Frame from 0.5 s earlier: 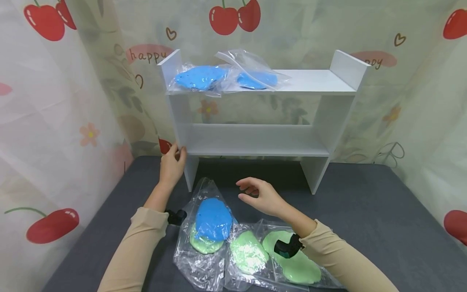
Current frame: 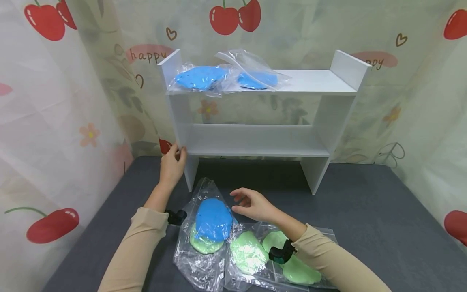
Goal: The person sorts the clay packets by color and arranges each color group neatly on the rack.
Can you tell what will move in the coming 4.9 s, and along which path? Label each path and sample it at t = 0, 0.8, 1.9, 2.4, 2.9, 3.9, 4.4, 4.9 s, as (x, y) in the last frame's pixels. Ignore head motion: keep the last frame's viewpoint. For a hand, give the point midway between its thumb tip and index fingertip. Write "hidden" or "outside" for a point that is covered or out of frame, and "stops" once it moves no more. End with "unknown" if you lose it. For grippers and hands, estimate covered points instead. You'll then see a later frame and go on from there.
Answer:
blue clay in clear bag: (214, 220) (214, 219) (213, 220) (215, 217) (221, 212) (226, 205) (229, 200) (232, 194)
right hand: (232, 200) (226, 207) (221, 213) (222, 210) (228, 202) (236, 196) (239, 191) (244, 186)

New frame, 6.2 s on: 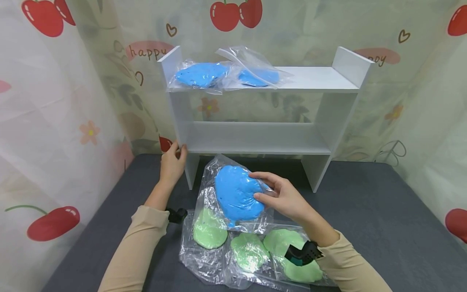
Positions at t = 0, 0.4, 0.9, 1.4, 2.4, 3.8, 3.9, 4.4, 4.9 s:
blue clay in clear bag: (239, 193) (241, 192) (246, 189) (251, 186) (259, 174) (277, 150) (277, 149) (288, 129) (298, 100)
right hand: (252, 184) (255, 182) (260, 180) (266, 179) (276, 171) (298, 154) (298, 153) (310, 135) (320, 110)

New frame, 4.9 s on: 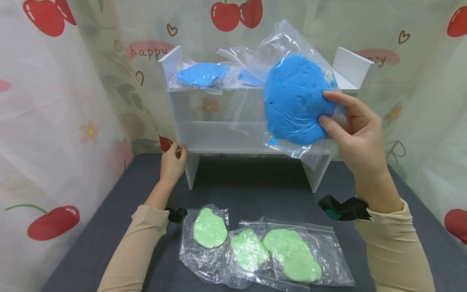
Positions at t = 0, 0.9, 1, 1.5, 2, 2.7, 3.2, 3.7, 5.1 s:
blue clay in clear bag: (298, 100) (324, 69) (324, 66) (318, 69) (317, 73) stops
right hand: (321, 110) (340, 76) (338, 75) (329, 77) (326, 75) (325, 80) (331, 81) (340, 101) (300, 176)

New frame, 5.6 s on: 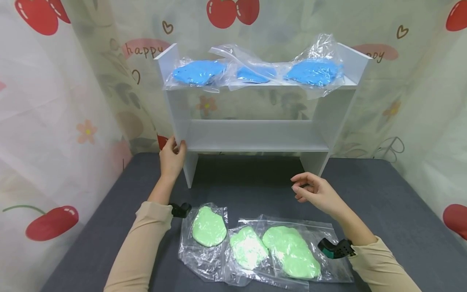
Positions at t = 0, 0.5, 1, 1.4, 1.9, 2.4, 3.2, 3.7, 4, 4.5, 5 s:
green clay in clear bag: (298, 259) (298, 259) (298, 259) (298, 259) (298, 257) (294, 250) (284, 214) (277, 208) (273, 207) (266, 205) (264, 193)
right hand: (291, 184) (289, 193) (290, 209) (291, 219) (290, 225) (293, 222) (293, 200) (289, 191) (286, 193) (283, 192) (281, 187)

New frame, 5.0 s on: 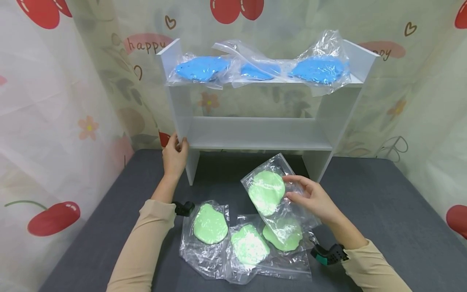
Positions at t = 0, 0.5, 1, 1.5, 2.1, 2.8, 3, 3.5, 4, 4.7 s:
green clay in clear bag: (266, 192) (259, 185) (250, 176) (243, 165) (233, 152) (221, 140) (219, 139) (214, 137) (207, 138) (203, 132)
right hand: (284, 186) (277, 182) (269, 174) (261, 164) (252, 152) (239, 140) (236, 138) (228, 135) (219, 139) (216, 132)

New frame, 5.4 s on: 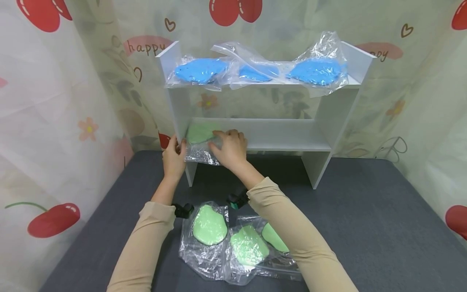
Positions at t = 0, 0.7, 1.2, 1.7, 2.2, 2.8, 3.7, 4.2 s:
right hand: (212, 138) (229, 145) (239, 165) (247, 187) (262, 202) (281, 209) (282, 217) (281, 219)

